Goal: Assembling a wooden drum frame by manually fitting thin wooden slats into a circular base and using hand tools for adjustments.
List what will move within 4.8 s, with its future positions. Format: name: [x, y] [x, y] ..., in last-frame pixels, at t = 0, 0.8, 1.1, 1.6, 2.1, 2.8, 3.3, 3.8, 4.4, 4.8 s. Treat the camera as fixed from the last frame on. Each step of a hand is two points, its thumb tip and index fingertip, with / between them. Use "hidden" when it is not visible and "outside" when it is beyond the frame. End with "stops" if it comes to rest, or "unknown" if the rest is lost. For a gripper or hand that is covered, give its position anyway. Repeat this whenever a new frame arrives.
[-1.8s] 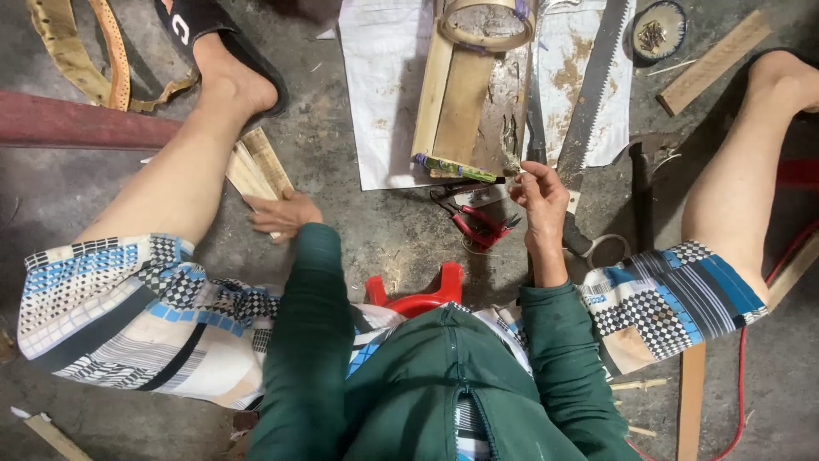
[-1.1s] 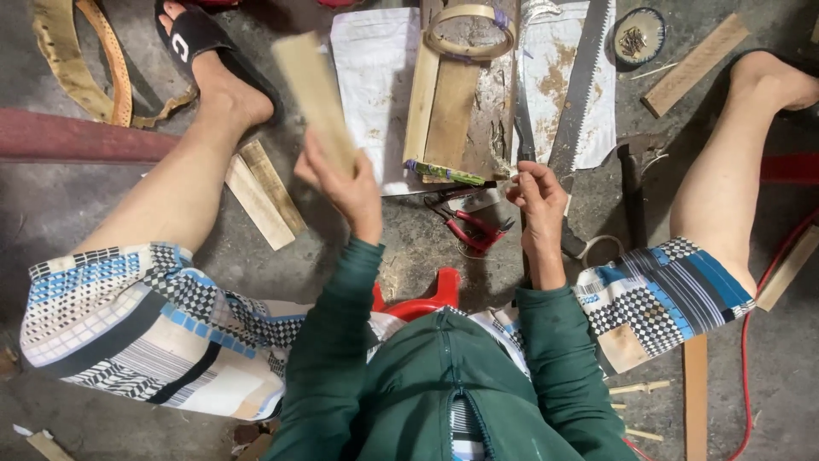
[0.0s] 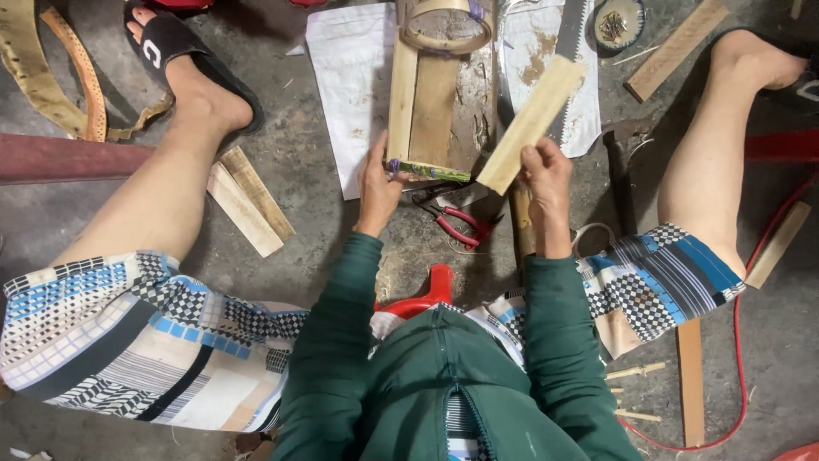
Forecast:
pale wooden slat: [529, 124] [468, 109] [467, 108] [465, 110] [455, 108] stops
wooden drum frame with two hoops: [431, 95] [443, 98] [442, 98] [444, 99] [444, 99] [438, 99] [419, 99] [432, 102] [445, 107] [443, 111]
left hand: [404, 175]/[383, 130] [413, 172]/[397, 136] [410, 173]/[400, 126] [408, 171]/[404, 124] [408, 173]/[402, 128] [411, 174]/[400, 130] [414, 173]/[397, 146] [413, 176]/[394, 139] [418, 185]/[420, 178] [419, 189]/[416, 167]
right hand: [525, 146]/[524, 141] [474, 136]/[482, 119] [473, 136]/[483, 119] [473, 134]/[483, 116] [499, 131]/[496, 122] [473, 169]/[463, 145] [506, 104]/[521, 49] [482, 57]/outside [504, 74]/[521, 15] [487, 71]/[489, 46]

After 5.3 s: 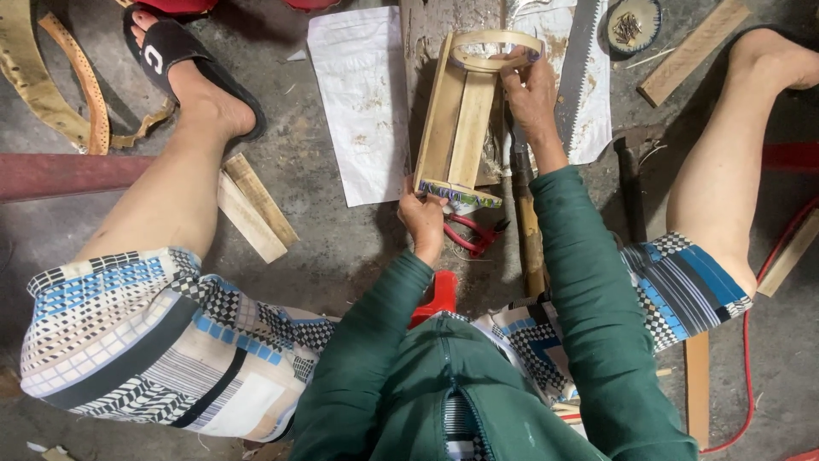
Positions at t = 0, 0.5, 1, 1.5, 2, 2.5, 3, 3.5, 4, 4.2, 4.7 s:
left hand: [435, 199]/[428, 175] [441, 205]/[424, 195] [459, 202]/[454, 198] [457, 201]/[451, 194] [463, 195]/[452, 194] [462, 195]/[447, 193] stops
right hand: [505, 66]/[507, 58] [507, 69]/[514, 65] [507, 66]/[515, 62] [509, 67]/[516, 62] [511, 69]/[517, 63] [507, 69]/[512, 61] [508, 66]/[515, 64] [509, 72]/[513, 66] [508, 75]/[513, 68] [506, 68]/[513, 64] [505, 116]/[511, 98]

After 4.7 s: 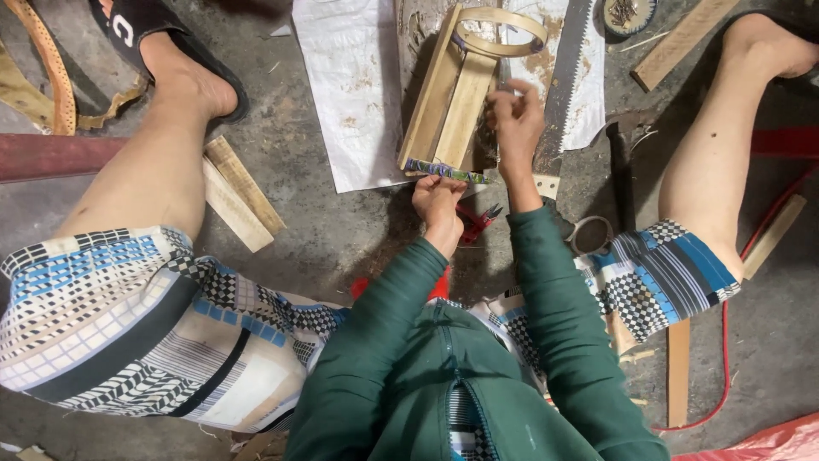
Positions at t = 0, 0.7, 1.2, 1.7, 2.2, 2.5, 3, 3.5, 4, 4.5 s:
wooden drum frame with two hoops: [450, 99] [451, 97] [449, 95] [443, 81] [439, 83] [442, 82] [436, 80] stops
left hand: [451, 182]/[438, 177] [447, 182]/[435, 175] [447, 183]/[437, 174] [459, 164]/[445, 166] [454, 159]/[444, 158] [428, 157]/[390, 133] [423, 163]/[395, 145] [414, 155]/[400, 132] [407, 157]/[400, 128] [409, 155]/[394, 124]
right hand: [500, 100]/[506, 81] [515, 62]/[533, 38] [505, 73]/[526, 38] [490, 57]/outside [470, 159]/[463, 140] [474, 159]/[468, 138] [481, 150]/[470, 129] [470, 146]/[464, 134] stops

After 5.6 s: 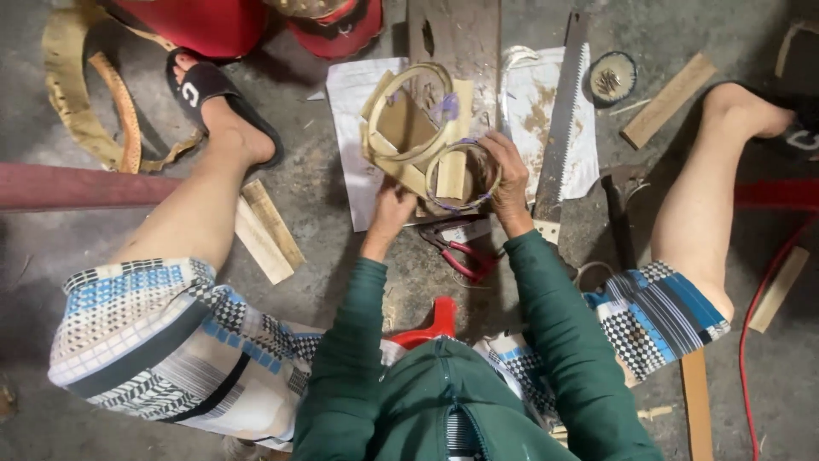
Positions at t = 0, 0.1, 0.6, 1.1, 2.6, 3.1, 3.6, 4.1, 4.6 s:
wooden drum frame with two hoops: [421, 137] [432, 139] [458, 177] [449, 181] [440, 177] [410, 138] [428, 127] [437, 119] [444, 117]
left hand: [416, 198]/[410, 171] [430, 202]/[423, 170] [433, 175]/[429, 140] [423, 172]/[427, 152] [416, 171]/[414, 161] [412, 161]/[399, 155] [424, 121]/[412, 124] [430, 110]/[396, 110] [444, 128]/[409, 124]
right hand: [480, 149]/[476, 141] [478, 152]/[477, 142] [580, 139]/[555, 126] [503, 155]/[491, 132] [509, 173]/[512, 162] [492, 180]/[499, 157] [471, 182]/[469, 167] [459, 190]/[456, 172] [471, 187]/[467, 173]

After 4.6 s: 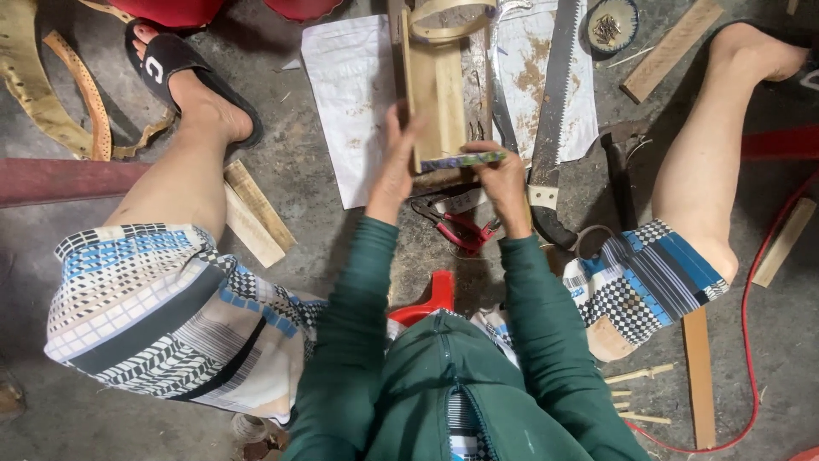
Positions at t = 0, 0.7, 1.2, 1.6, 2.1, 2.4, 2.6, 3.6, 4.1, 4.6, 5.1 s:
wooden drum frame with two hoops: [438, 87] [432, 91] [438, 86] [442, 86] [427, 89] [424, 91] stops
left hand: [437, 102]/[400, 96] [433, 106]/[392, 95] [446, 123]/[404, 86] [442, 125]/[408, 85] [417, 132]/[387, 97] [419, 131]/[384, 99] [417, 131]/[383, 98] [413, 126]/[382, 98] [418, 118]/[384, 97] [370, 171]/[376, 176] [427, 196]/[417, 173]
right hand: [469, 163]/[465, 148] [473, 166]/[464, 145] [486, 148]/[481, 127] [477, 147]/[477, 130] [468, 157]/[464, 134] [463, 155]/[462, 136] [466, 161]/[461, 137] [462, 160]/[456, 140] [457, 158]/[455, 142] [459, 158]/[452, 142] [460, 163]/[454, 149]

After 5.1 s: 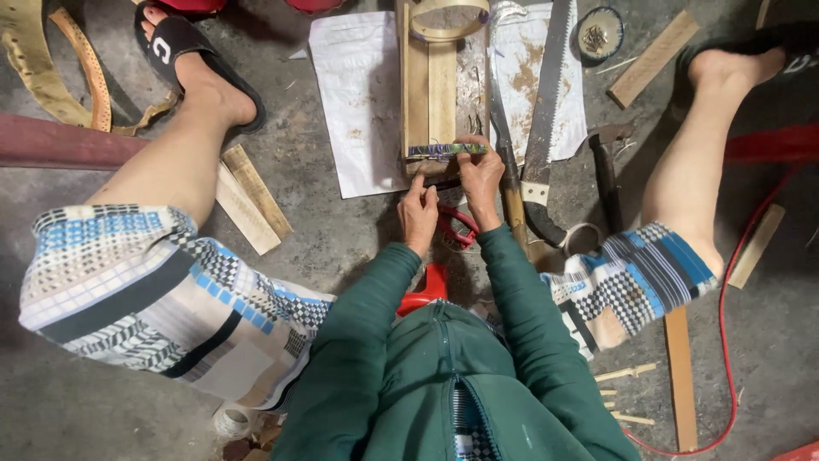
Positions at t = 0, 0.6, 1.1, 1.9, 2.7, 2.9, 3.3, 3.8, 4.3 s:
left hand: [429, 189]/[420, 166] [427, 193]/[421, 163] [426, 195]/[423, 162] [429, 195]/[423, 162] [448, 188]/[454, 161] [446, 202]/[454, 161] [445, 190]/[455, 158] [448, 182]/[458, 148] [452, 173]/[460, 137]
right hand: [464, 156]/[459, 141] [463, 162]/[457, 145] [461, 160]/[459, 146] [459, 159]/[459, 144] [462, 154]/[461, 144] [462, 153]/[461, 144] [460, 145]/[461, 138] [573, 94]/[573, 91] [600, 47]/[604, 50]

